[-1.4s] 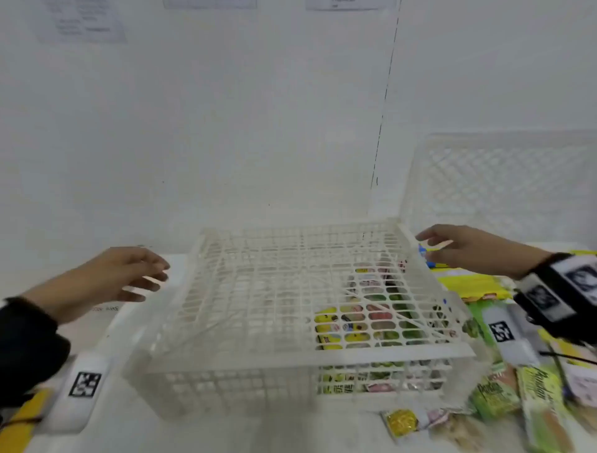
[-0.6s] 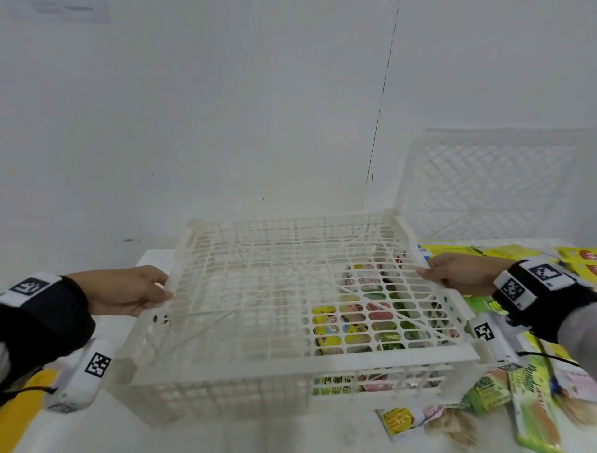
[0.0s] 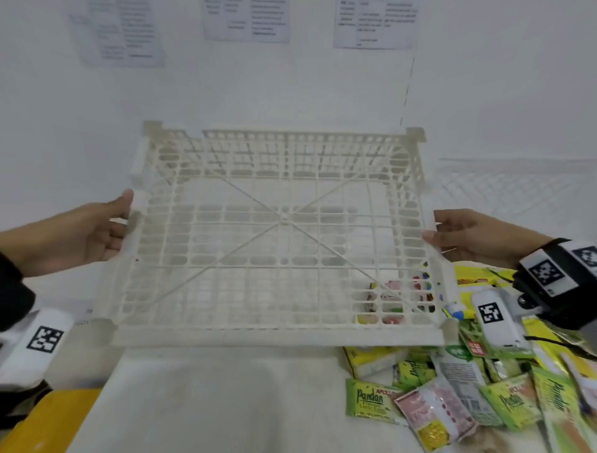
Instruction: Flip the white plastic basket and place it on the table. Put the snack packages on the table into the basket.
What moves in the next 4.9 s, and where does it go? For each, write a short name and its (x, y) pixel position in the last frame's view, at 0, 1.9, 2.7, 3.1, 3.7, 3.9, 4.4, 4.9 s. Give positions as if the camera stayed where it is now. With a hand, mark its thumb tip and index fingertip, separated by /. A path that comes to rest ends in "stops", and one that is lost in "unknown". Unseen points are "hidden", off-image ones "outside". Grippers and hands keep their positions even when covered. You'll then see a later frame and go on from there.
white plastic basket: (282, 238) (264, 351) (258, 330) (264, 324) (265, 322) (252, 321) (221, 323) (221, 323)
left hand: (114, 196)/(125, 217) outside (82, 329)/(111, 326) (93, 320)/(116, 317) (91, 313)/(92, 285) (160, 311)/(168, 281) (395, 367)/(408, 343) (437, 355)/(444, 313)

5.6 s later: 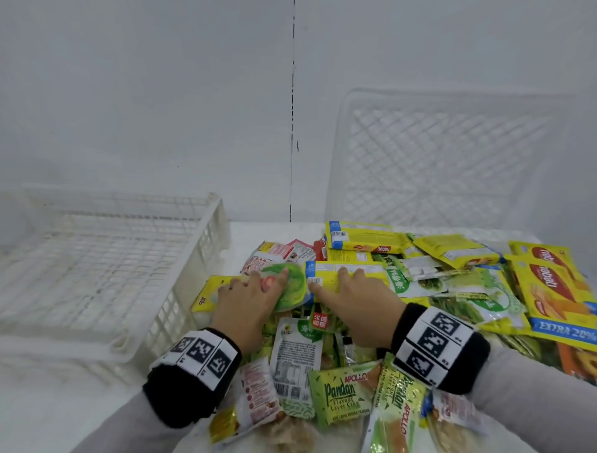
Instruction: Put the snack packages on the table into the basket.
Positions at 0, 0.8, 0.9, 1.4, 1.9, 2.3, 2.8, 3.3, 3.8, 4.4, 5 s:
Coco Pops cereal box: hidden (301, 243) (293, 253) (294, 256) (302, 254) (298, 238) (197, 190) (93, 249) (61, 261) stops
green-topped clear snack pouch: (283, 283) (264, 209) (263, 216) (271, 223) (285, 211) (288, 187) (184, 125) (100, 198) (83, 259) stops
green vegetable snack packet: (328, 313) (369, 218) (365, 227) (357, 258) (358, 280) (355, 276) (305, 194) (111, 191) (90, 242) (71, 298) (71, 298)
small pink and white packet: hidden hidden hidden hidden hidden hidden (167, 203) (90, 248) hidden hidden hidden
yellow Nabati wafer packet: (366, 237) (398, 234) (395, 238) (387, 249) (363, 249) (339, 235) (323, 150) (169, 142) (146, 199) (99, 202) (22, 239)
yellow Nabati wafer packet: (353, 256) (337, 228) (334, 230) (337, 230) (339, 231) (344, 227) (305, 142) (150, 137) (133, 188) (159, 194) (34, 240)
left hand: (260, 319)/(287, 264) (283, 221)/(280, 227) (281, 227)/(275, 235) (286, 240)/(282, 244) (298, 235)/(295, 233) (301, 219)/(292, 210) (210, 165)/(213, 161) (99, 217)/(96, 206) (116, 205)/(131, 211) (77, 176)/(80, 172) (3, 218)/(13, 212)
right hand: (348, 317)/(309, 277) (374, 207)/(382, 207) (369, 216)/(372, 212) (354, 245)/(363, 233) (345, 265)/(354, 233) (343, 259)/(345, 234) (309, 176)/(318, 135) (148, 163)/(166, 135) (117, 197)/(129, 203) (169, 170)/(159, 167) (67, 206)/(45, 207)

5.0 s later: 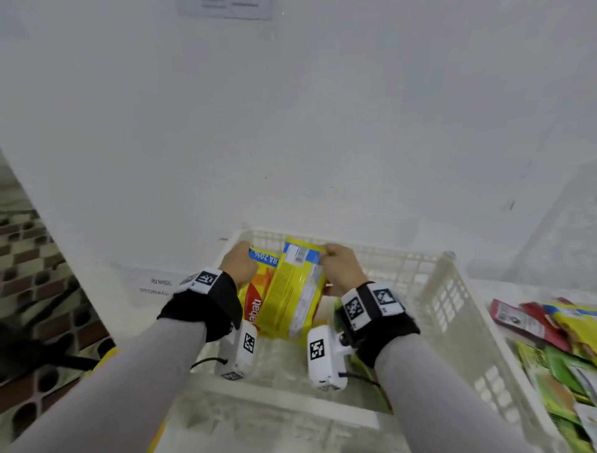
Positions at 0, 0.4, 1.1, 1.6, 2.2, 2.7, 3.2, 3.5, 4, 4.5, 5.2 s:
white plastic basket: (350, 341) (350, 341) (350, 341) (350, 341) (328, 341) (355, 352) stops
Coco Pops cereal box: (381, 325) (381, 325) (381, 325) (381, 325) (381, 325) (381, 325) (381, 325) (390, 318) (411, 300) (377, 293) (392, 287)
green-topped clear snack pouch: (349, 314) (349, 314) (349, 314) (349, 314) (349, 314) (349, 314) (349, 314) (368, 315) (367, 298) (332, 313) (334, 287)
yellow Nabati wafer packet: (258, 283) (270, 280) (279, 279) (298, 293) (298, 293) (298, 293) (298, 293) (298, 293) hidden hidden hidden
yellow Nabati wafer packet: (293, 290) (269, 315) (265, 299) (270, 301) stops
left hand: (247, 262)/(254, 256) (257, 298)/(256, 297) (252, 286)/(256, 278) (280, 260)/(278, 239) (177, 324)/(192, 317) (228, 350)/(221, 296) (384, 271)/(377, 254) (368, 311)/(358, 295) (337, 284)/(353, 276) (325, 296)/(327, 280) (371, 315)/(379, 307)
right hand: (319, 256)/(306, 257) (283, 310)/(300, 293) (261, 319)/(276, 289) (306, 258)/(301, 233) (526, 415)/(511, 409) (586, 399)/(574, 361) (379, 252)/(375, 237) (373, 327)/(378, 288) (383, 286)/(397, 289) (374, 278)/(386, 299) (399, 335)/(411, 326)

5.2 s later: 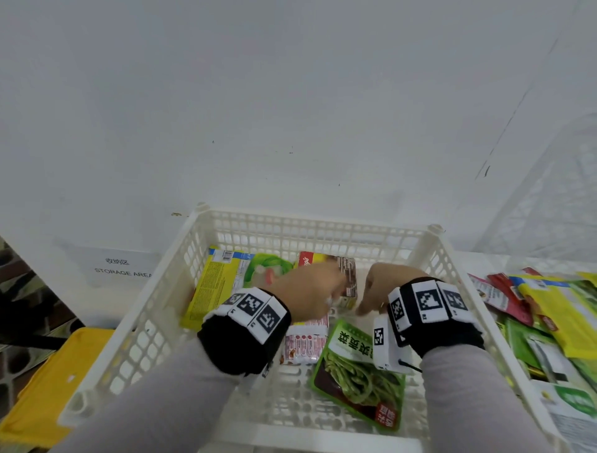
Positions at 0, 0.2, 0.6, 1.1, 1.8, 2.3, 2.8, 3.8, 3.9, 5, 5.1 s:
Coco Pops cereal box: (328, 274) (328, 274) (328, 274) (328, 274) (328, 274) (328, 274) (326, 275) hidden hidden (339, 281) (339, 281)
green-topped clear snack pouch: (266, 275) (266, 275) (266, 275) (266, 275) (266, 275) (279, 270) (275, 271) hidden hidden hidden hidden
green vegetable snack packet: (359, 375) (360, 378) (382, 324) (383, 286) (384, 316) stops
small pink and white packet: (305, 341) (307, 348) (310, 348) (344, 332) (340, 266) (375, 286) (381, 294) stops
left hand: (324, 297)/(334, 289) (309, 335)/(329, 318) (320, 334)/(331, 326) (347, 313)/(348, 314) (337, 264)/(326, 244) (279, 299)/(273, 261) (287, 293)/(284, 263) (466, 319)/(504, 314) (548, 348)/(570, 327) outside outside
right hand: (355, 317)/(368, 307) (356, 344)/(358, 329) (389, 299)/(386, 292) (409, 264)/(421, 253) (350, 265)/(354, 265) (392, 274)/(396, 268) (336, 285)/(362, 274) outside/(575, 325) outside outside outside

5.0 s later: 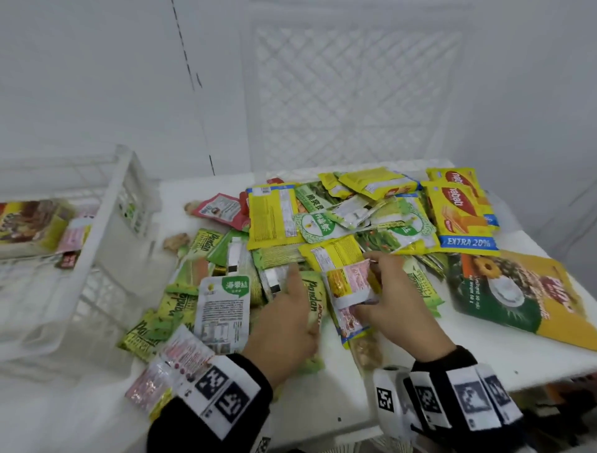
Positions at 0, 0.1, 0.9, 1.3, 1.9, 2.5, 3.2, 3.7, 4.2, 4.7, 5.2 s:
yellow Nabati wafer packet: (274, 217) (274, 217) (274, 217) (274, 217) (285, 210) (226, 130) outside outside outside outside outside
yellow Nabati wafer packet: (338, 276) (343, 279) (381, 177) (378, 169) (373, 179) (303, 133) outside outside outside outside outside
yellow Nabati wafer packet: (378, 183) (378, 183) (378, 183) (378, 183) (365, 194) (303, 106) outside outside (24, 235) (56, 225) (56, 225)
small pink and white packet: (353, 284) (352, 284) (394, 172) (387, 157) (383, 165) (326, 124) outside outside outside stops
green Pandan cake packet: (312, 301) (301, 287) (264, 206) (269, 212) (263, 202) (129, 109) outside outside stops
green Pandan cake packet: hidden (276, 349) (260, 261) (253, 264) (251, 256) (148, 214) outside outside stops
silver and green snack sachet: hidden hidden hidden hidden hidden (202, 114) outside outside stops
left hand: (314, 326)/(295, 251) (297, 314)/(271, 247) (277, 232)/(273, 225) (277, 233)/(272, 219) (278, 224)/(273, 212) (191, 152)/(193, 132) outside outside outside outside outside
right hand: (347, 302)/(358, 256) (344, 301)/(358, 251) (396, 206)/(378, 180) (409, 163)/(389, 165) (397, 163)/(385, 170) (352, 137)/(346, 127) outside outside outside/(21, 159) (21, 168)/(46, 163) outside

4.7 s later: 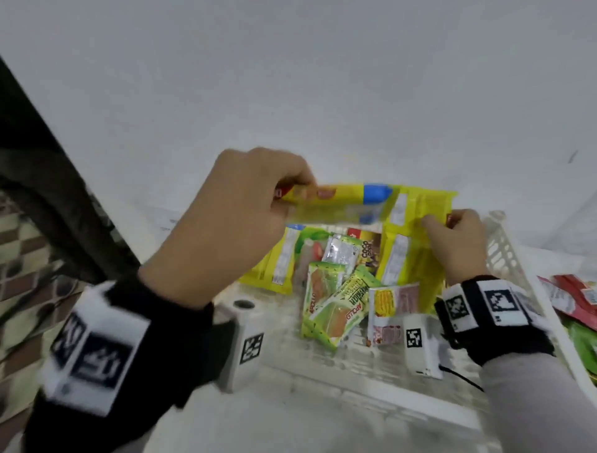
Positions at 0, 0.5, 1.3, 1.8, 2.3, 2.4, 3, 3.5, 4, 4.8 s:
yellow Nabati wafer packet: (338, 201) (294, 314) (290, 335) (292, 332) (295, 334) (294, 333) (278, 329) hidden hidden hidden
yellow Nabati wafer packet: (420, 213) (476, 169) (272, 249) (284, 248) (275, 246) stops
yellow Nabati wafer packet: (409, 266) (409, 266) (409, 266) (409, 266) (406, 262) (409, 262) (295, 272) (285, 324) (275, 327) (275, 327)
left hand: (285, 211)/(318, 195) (255, 300)/(277, 290) (265, 342)/(297, 312) (269, 340)/(288, 307) (277, 338)/(303, 307) (278, 333)/(299, 312) (240, 265)/(245, 226) (261, 302)/(254, 305) (316, 249)/(313, 248) (314, 263)/(317, 260)
right hand: (427, 216)/(441, 215) (462, 176)/(496, 177) (276, 261)/(284, 209) (271, 259)/(272, 221) (400, 261)/(414, 247) (403, 252)/(414, 235) (319, 246)/(322, 238) (290, 340)/(281, 301) (297, 285)/(292, 275) (346, 254)/(351, 243)

